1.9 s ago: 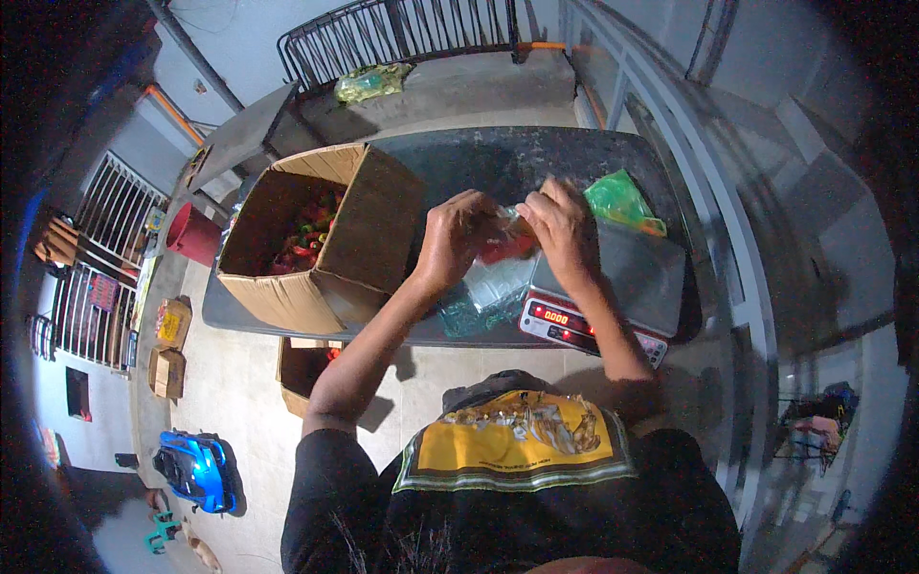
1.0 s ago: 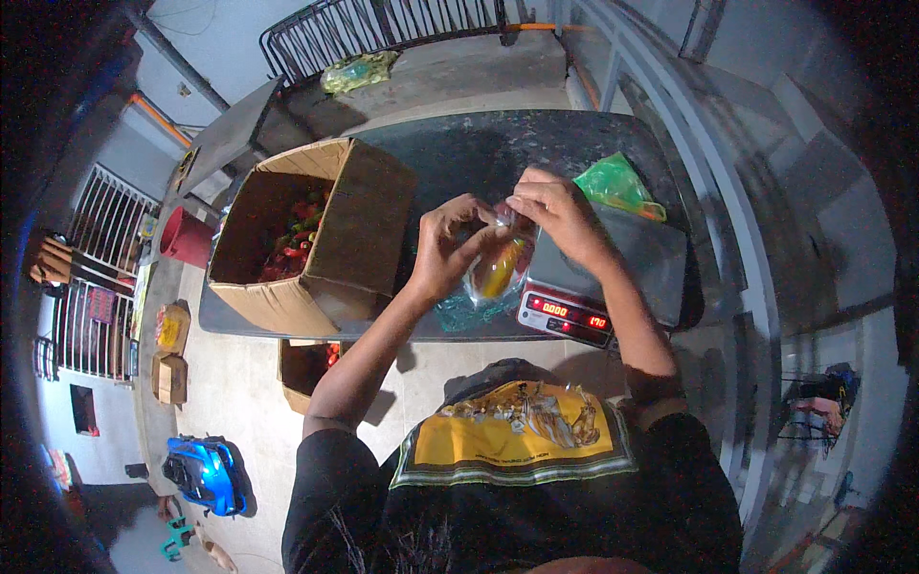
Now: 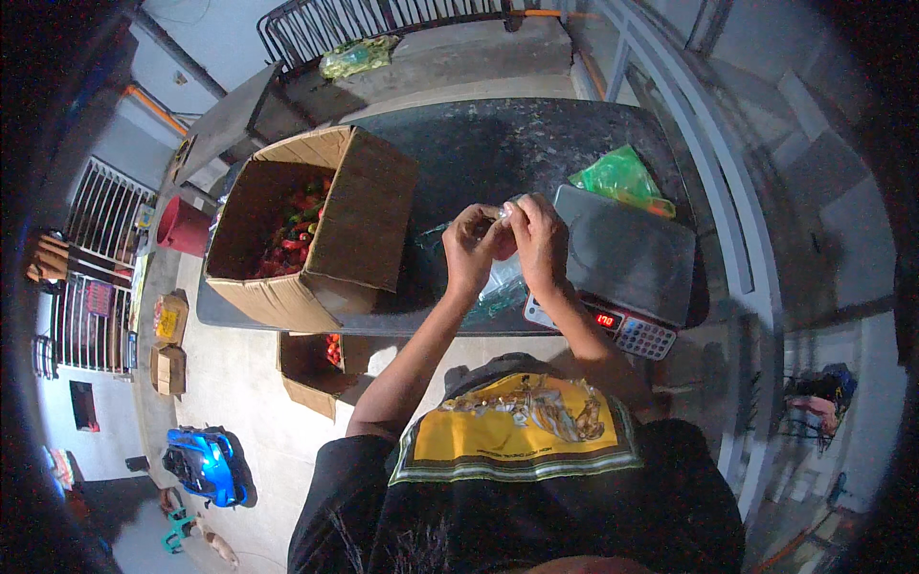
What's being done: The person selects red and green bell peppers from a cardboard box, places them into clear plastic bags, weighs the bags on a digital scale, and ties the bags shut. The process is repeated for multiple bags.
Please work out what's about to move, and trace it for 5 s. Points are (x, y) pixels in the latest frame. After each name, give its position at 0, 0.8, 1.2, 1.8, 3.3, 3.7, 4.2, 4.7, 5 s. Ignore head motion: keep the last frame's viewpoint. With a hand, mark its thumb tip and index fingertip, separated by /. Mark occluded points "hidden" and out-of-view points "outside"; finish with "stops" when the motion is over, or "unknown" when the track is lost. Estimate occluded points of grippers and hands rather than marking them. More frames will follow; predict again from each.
clear bag filled with peppers: (501, 238) (523, 169) (515, 183) (512, 235) (498, 251) (503, 266) (414, 302) (278, 305) (224, 316)
left hand: (503, 219)/(500, 218) (510, 210)/(509, 188) (504, 207)/(499, 191) (505, 210)/(501, 203) (508, 235)/(506, 219) (502, 242)/(498, 224) (414, 285)/(413, 274) (276, 299)/(269, 282) (219, 301)/(217, 293)
right hand: (512, 208)/(517, 212) (526, 186)/(528, 178) (520, 192)/(521, 182) (519, 208)/(528, 192) (518, 230)/(521, 222) (504, 219)/(512, 222) (413, 256)/(423, 256) (270, 283)/(284, 291) (217, 281)/(224, 294)

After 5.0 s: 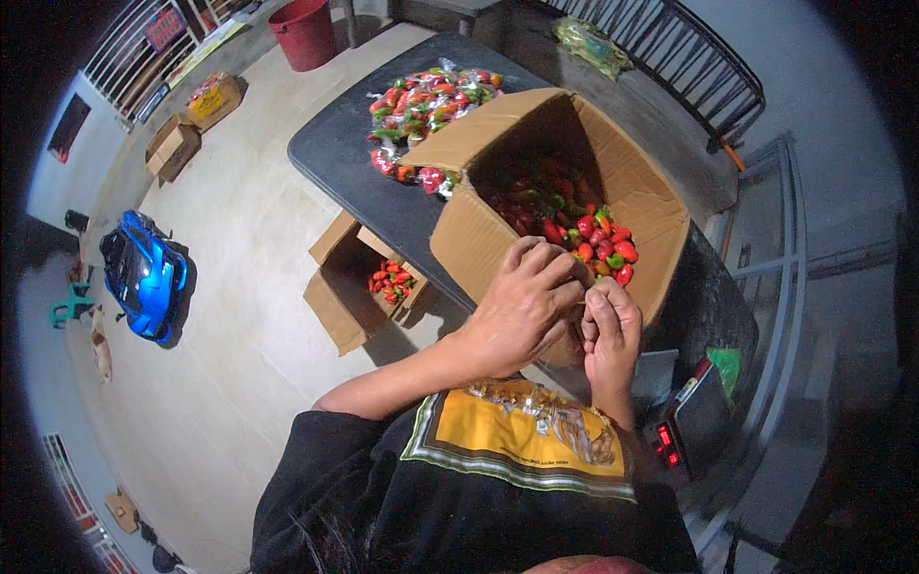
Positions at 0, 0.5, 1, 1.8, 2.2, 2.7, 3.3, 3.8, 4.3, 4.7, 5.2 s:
clear bag filled with peppers: (569, 339) (430, 266) (347, 232) hidden hidden hidden hidden hidden hidden hidden hidden
cardboard box flap: (471, 132) (471, 132) (477, 90) (532, 96) (492, 116) stops
left hand: (574, 312)/(573, 295) (428, 244)/(437, 240) (322, 213)/(334, 214) (506, 130)/(504, 127) (332, 152)/(337, 147) (463, 197)/(475, 182) (507, 196)/(506, 188) (495, 196)/(505, 186) (567, 174)/(570, 165) (572, 208)/(577, 195) (578, 96)/(579, 101)
right hand: (597, 291)/(590, 312) (455, 196)/(462, 210) (439, 146)/(431, 124) (477, 188)/(470, 135) (539, 223)/(534, 209) (561, 170)/(575, 163) (549, 186)/(561, 185) (559, 248)/(550, 230) (573, 256)/(574, 235) (585, 266)/(587, 258) (598, 224)/(597, 216)

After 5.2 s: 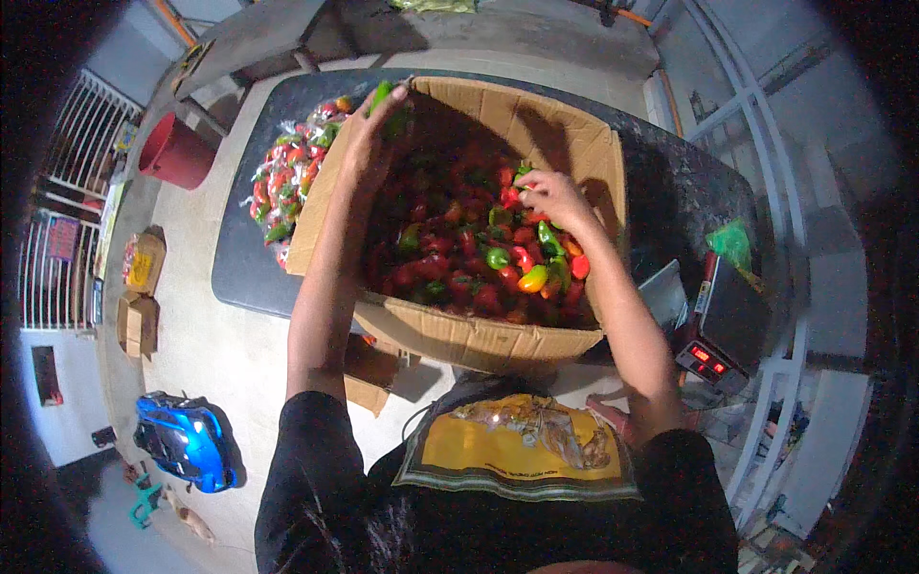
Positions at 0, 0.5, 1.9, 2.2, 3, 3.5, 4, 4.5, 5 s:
green bell pepper: (383, 103) (381, 111) (361, 117) (350, 121) (357, 117) (372, 121) (401, 130) (406, 132) (399, 116)
dark red pepper: hidden hidden (386, 91) (376, 94) (382, 95) (396, 107) hidden hidden hidden
plump orange-red pepper: hidden hidden hidden hidden hidden (569, 203) (412, 101) (412, 101) (402, 79)
left hand: (402, 92)/(413, 92) (366, 84)/(382, 92) (338, 92)/(359, 83) (327, 95)/(348, 86) (332, 94)/(356, 85) (354, 92)/(378, 92) (394, 86)/(422, 88) (395, 81)/(427, 83) (348, 76)/(392, 72)
right hand: (523, 199)/(518, 188) (468, 160)/(474, 152) (434, 126)/(433, 116) (438, 169)/(442, 162) (503, 190)/(513, 183) (551, 191)/(559, 188) (405, 75)/(423, 73) (411, 75)/(412, 72) (526, 148)/(535, 149)

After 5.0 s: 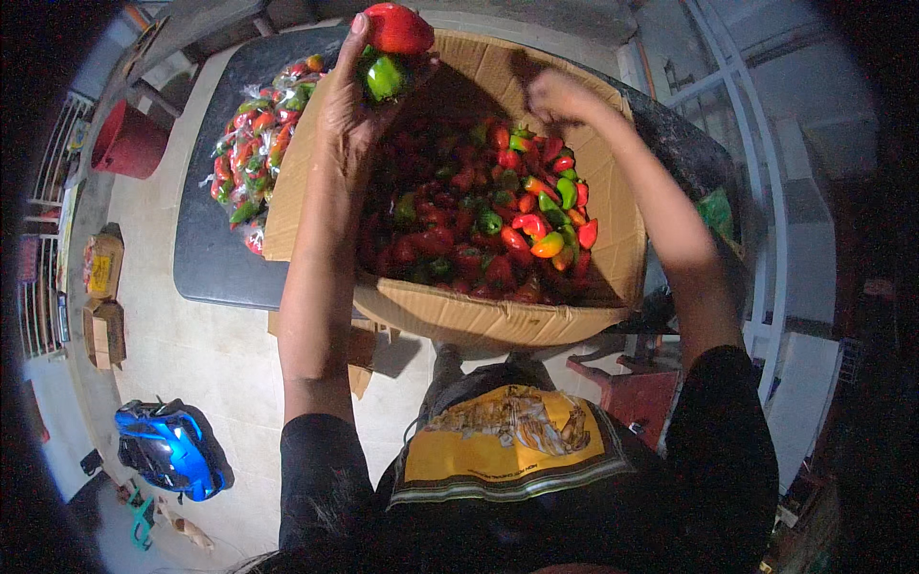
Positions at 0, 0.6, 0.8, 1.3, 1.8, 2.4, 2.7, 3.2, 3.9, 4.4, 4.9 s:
green bell pepper: (383, 76) (356, 87) (389, 106) (744, 265) (713, 264) (718, 268) (722, 270) stops
plump orange-red pepper: (398, 30) (370, 43) (409, 57) (772, 280) (752, 279) (735, 279) stops
small red pepper: hidden (523, 159) (585, 140) (747, 259) (719, 266) (710, 250) (719, 262) (727, 278) (730, 283) (728, 281) (724, 276)
left hand: (327, 29)/(375, 25) (337, 31)/(373, 29) (385, 36)/(409, 38) (760, 268)/(745, 259) (720, 273)/(708, 246) (720, 283)/(721, 250) (723, 282)/(722, 255) (725, 278)/(723, 253) (743, 250)/(726, 227) (658, 266)/(632, 231) (602, 198)/(582, 182)
right hand: (511, 109)/(521, 110) (529, 169)/(532, 165) (598, 147)/(591, 141) (751, 260)/(747, 249) (722, 275)/(722, 266) (710, 254)/(712, 251) (718, 265)/(718, 260) (726, 279)/(731, 269) (739, 292)/(742, 283) (730, 283)/(736, 276) (723, 278)/(727, 271)

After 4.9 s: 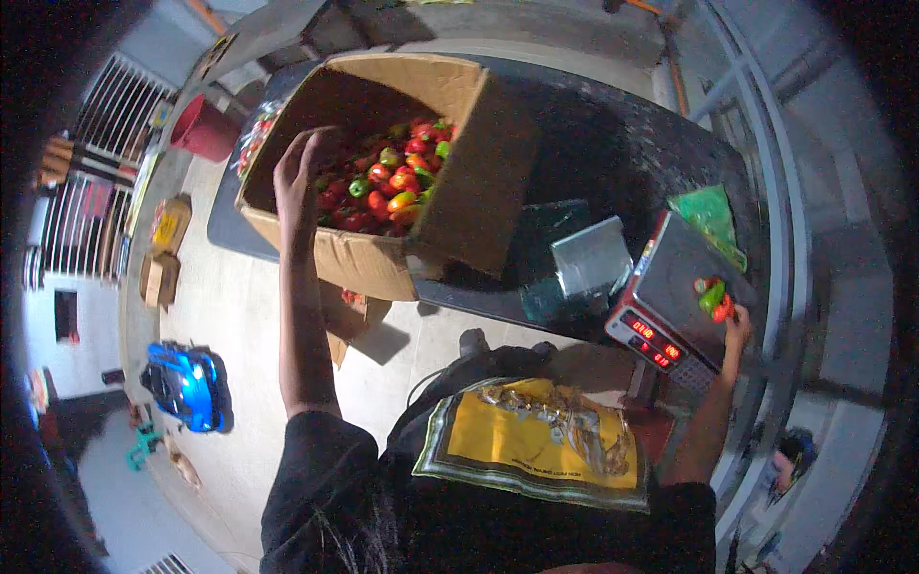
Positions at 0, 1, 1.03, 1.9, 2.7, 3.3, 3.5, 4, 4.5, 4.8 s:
small red pepper: (729, 310) (664, 296) (653, 289) hidden (639, 371) (613, 387) (615, 378) (516, 201) (426, 112) hidden
slender red pepper: hidden (406, 92) (415, 92) (733, 327) (725, 324) stops
empty clear plastic bag: hidden hidden hidden (597, 257) (597, 257) (582, 246) (593, 250) (579, 251) (570, 271) (570, 259)
left hand: (318, 134)/(334, 130) (411, 100)/(421, 99) (415, 95)/(425, 93) (570, 278)/(568, 272) (571, 254)/(574, 227) (554, 237)/(555, 229) (554, 225)/(551, 219) (534, 218)/(535, 207) (568, 240)/(566, 238) (585, 210)/(583, 211)
right hand: (729, 313)/(736, 305) (671, 274)/(663, 263) (662, 258)/(652, 246) (723, 326)/(731, 332) (632, 363)/(636, 356) (602, 386)/(606, 377) (604, 377)/(608, 364) (506, 214)/(491, 187) (431, 102)/(431, 58) (571, 211)/(567, 167)

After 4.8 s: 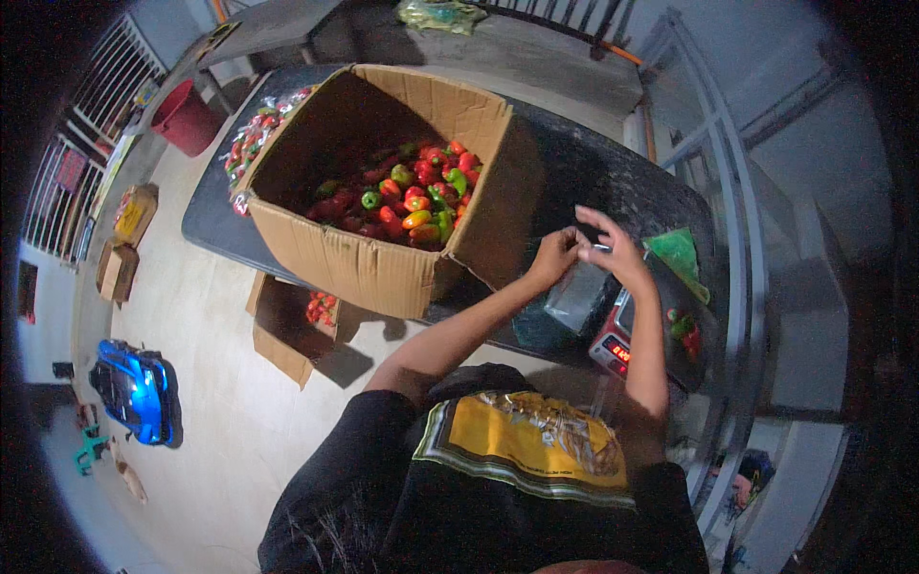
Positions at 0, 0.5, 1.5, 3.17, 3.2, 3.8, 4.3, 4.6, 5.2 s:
empty clear plastic bag: (579, 287) (638, 225) (624, 268) (551, 282) (547, 280) (544, 287) (576, 322) (608, 311) (632, 337)
left hand: (584, 245)/(582, 246) (627, 226)/(625, 210) (594, 197)/(604, 209) (526, 206)/(535, 225) (522, 204)/(532, 225) (543, 254)/(545, 268) (560, 293)/(564, 283) (578, 277)/(585, 275) (565, 350)/(586, 328)
right hand: (582, 245)/(581, 206) (638, 204)/(636, 206) (646, 265)/(638, 262) (597, 238)/(578, 245) (598, 238)/(579, 246) (593, 252)/(581, 257) (623, 284)/(608, 288) (638, 298)/(631, 287) (642, 322)/(637, 316)

